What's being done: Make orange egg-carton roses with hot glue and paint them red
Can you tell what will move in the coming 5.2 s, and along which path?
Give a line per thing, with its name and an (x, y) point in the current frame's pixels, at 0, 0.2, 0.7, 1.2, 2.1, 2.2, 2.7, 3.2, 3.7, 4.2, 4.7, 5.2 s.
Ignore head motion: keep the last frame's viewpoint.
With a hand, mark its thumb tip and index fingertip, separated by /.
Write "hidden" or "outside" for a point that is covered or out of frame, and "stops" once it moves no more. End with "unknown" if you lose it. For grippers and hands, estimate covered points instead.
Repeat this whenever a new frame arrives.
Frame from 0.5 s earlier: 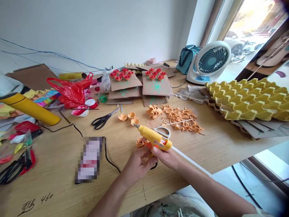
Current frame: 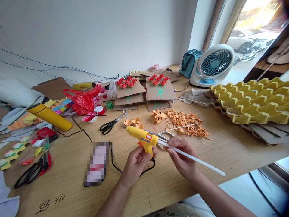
yellow hot glue gun: (144, 138) (144, 138) (146, 138) (146, 138) (146, 137) (146, 137) (146, 138) (157, 142) (163, 136) (162, 138) (166, 147) (168, 149)
long white glue stick: (191, 157) (193, 162) (196, 168) (197, 165) (195, 160) (195, 161) (196, 155) (207, 176) (215, 171) (218, 162) (206, 148) (207, 155)
orange egg-carton rose bud: (144, 148) (144, 148) (144, 148) (144, 148) (144, 148) (144, 148) (144, 148) (144, 148) (145, 148) (144, 146) (136, 141) (136, 141)
left hand: (151, 154)/(154, 149) (151, 154)/(154, 150) (151, 155)/(155, 151) (150, 154)/(155, 151) (151, 154)/(154, 152) (151, 154)/(154, 151) (153, 154)/(155, 150) (160, 162)/(166, 162) (149, 155)/(147, 141) (145, 146)/(145, 143) (135, 141)/(137, 137) (136, 142)/(138, 137)
right hand: (168, 149)/(169, 148) (169, 151)/(169, 151) (170, 154)/(170, 154) (172, 153)/(172, 154) (169, 150)/(168, 149) (169, 151)/(168, 150) (168, 148)/(170, 147) (157, 154)/(146, 151) (165, 147)/(154, 142) (166, 147)/(153, 148) (172, 153)/(159, 158) (173, 157)/(161, 159)

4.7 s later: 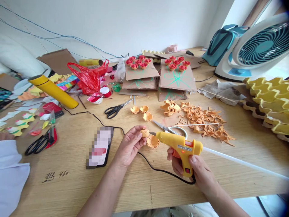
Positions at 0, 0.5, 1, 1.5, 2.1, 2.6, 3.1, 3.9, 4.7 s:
long white glue stick: (244, 163) (240, 170) (243, 172) (244, 172) (244, 175) (240, 174) (234, 171) (240, 176) (241, 179)
right hand: (189, 156)/(169, 157) (188, 160)/(170, 158) (187, 161)/(170, 158) (187, 160)/(171, 158) (185, 161)/(169, 161) (185, 161)/(169, 160) (185, 161)/(170, 162) (187, 162)/(170, 162) (185, 164)/(173, 166)

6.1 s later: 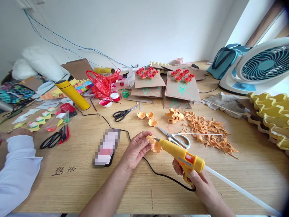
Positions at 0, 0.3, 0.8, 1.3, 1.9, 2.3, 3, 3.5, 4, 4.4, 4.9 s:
yellow hot glue gun: (183, 157) (184, 157) (184, 157) (182, 155) (185, 151) (187, 139) (183, 137) (177, 137) (183, 137) stops
long white glue stick: (243, 191) (243, 191) (236, 185) (226, 176) (244, 169) (226, 151) (219, 142) (209, 140) (207, 138) stops
orange egg-carton rose bud: (150, 140) (150, 140) (149, 140) (149, 139) (147, 135) (146, 132) (145, 132) (152, 136) (157, 143) (154, 143) (157, 145)
left hand: (150, 140)/(152, 134) (149, 139)/(151, 133) (149, 139)/(151, 133) (148, 137)/(151, 133) (146, 135)/(147, 130) (148, 135)/(146, 128) (146, 134)/(144, 127) (153, 139)/(151, 131) (158, 147)/(159, 133) (156, 144)/(156, 133) (159, 157)/(155, 139)
right hand: (186, 170)/(175, 172) (188, 170)/(175, 172) (187, 169)/(176, 169) (186, 166)/(176, 168) (193, 160)/(173, 159) (191, 146)/(181, 152) (181, 145)/(187, 150) (180, 141)/(184, 144) (168, 147)/(166, 142) (158, 144)/(154, 140) (169, 139)/(164, 134)

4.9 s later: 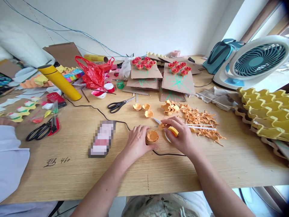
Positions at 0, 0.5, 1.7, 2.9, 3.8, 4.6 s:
left hand: (154, 146)/(151, 130) (154, 141)/(154, 132) (153, 139)/(159, 129) (158, 142)/(158, 130) (157, 141)/(158, 130) (155, 142)/(157, 131)
right hand: (165, 128)/(161, 123) (160, 134)/(155, 129) (156, 136)/(150, 133) (155, 136)/(150, 135) (154, 137)/(150, 136) (153, 138)/(151, 138)

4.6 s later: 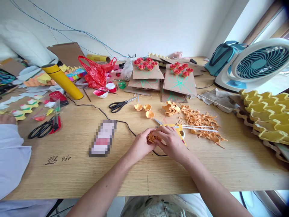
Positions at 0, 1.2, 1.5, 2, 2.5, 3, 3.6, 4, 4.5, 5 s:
yellow hot glue gun: (178, 128) (178, 128) (178, 128) (178, 128) (178, 128) (178, 128) (178, 128) (173, 130) (173, 129) (176, 125)
long white glue stick: (200, 129) (200, 129) (200, 129) (200, 129) (200, 129) (200, 129) (200, 129) (203, 130) (203, 130) (204, 122)
orange egg-carton rose bud: (152, 137) (152, 138) (145, 131) (140, 127) (139, 128) (139, 127) (140, 128) (140, 128) (139, 128) (137, 123)
orange egg-carton petal cup: (151, 140) (151, 142) (145, 134) (140, 131) (140, 131) (140, 131) (140, 131) (140, 131) (140, 131) (137, 126)
left hand: (155, 143)/(158, 132) (156, 146)/(159, 133) (149, 138)/(147, 128) (143, 134)/(142, 124) (144, 133)/(140, 124) (139, 127)/(137, 123) (137, 124)/(136, 121) (134, 121)/(134, 120) (143, 132)/(140, 122) (139, 126)/(138, 118)
right hand: (154, 139)/(151, 139) (154, 139)/(150, 140) (157, 136)/(152, 133) (163, 132)/(158, 131) (163, 132)/(158, 131) (168, 128)/(163, 129) (182, 129)/(179, 129) (173, 135)/(178, 134) (174, 134)/(181, 134) (180, 133)/(179, 133)

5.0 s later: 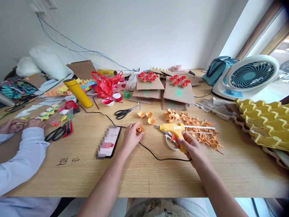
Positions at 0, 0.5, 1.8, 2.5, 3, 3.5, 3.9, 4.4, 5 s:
yellow hot glue gun: (174, 130) (179, 130) (180, 130) (184, 130) (184, 129) (184, 128) (185, 129) (180, 130) (174, 133)
long white glue stick: (200, 127) (207, 130) (208, 132) (213, 132) (213, 132) (212, 132) (214, 132) (213, 132) (214, 139)
orange egg-carton rose bud: (140, 128) (138, 127) (137, 127) (139, 126) (139, 128) (137, 127) (136, 126) (137, 122) (148, 130)
left hand: (141, 132)/(141, 125) (140, 131)/(139, 123) (138, 127)/(140, 126) (139, 128)/(142, 125) (141, 132)/(142, 125) (139, 129)/(141, 124) (134, 125)/(137, 122) (134, 121)/(137, 116) (145, 128)/(150, 124)
right hand: (177, 137)/(178, 138) (183, 139)/(176, 139) (183, 143)/(175, 142) (185, 142)/(176, 142) (184, 141)/(175, 142) (184, 142)/(176, 141) (185, 142)/(176, 143) (182, 142)/(172, 143) (182, 143)/(169, 146)

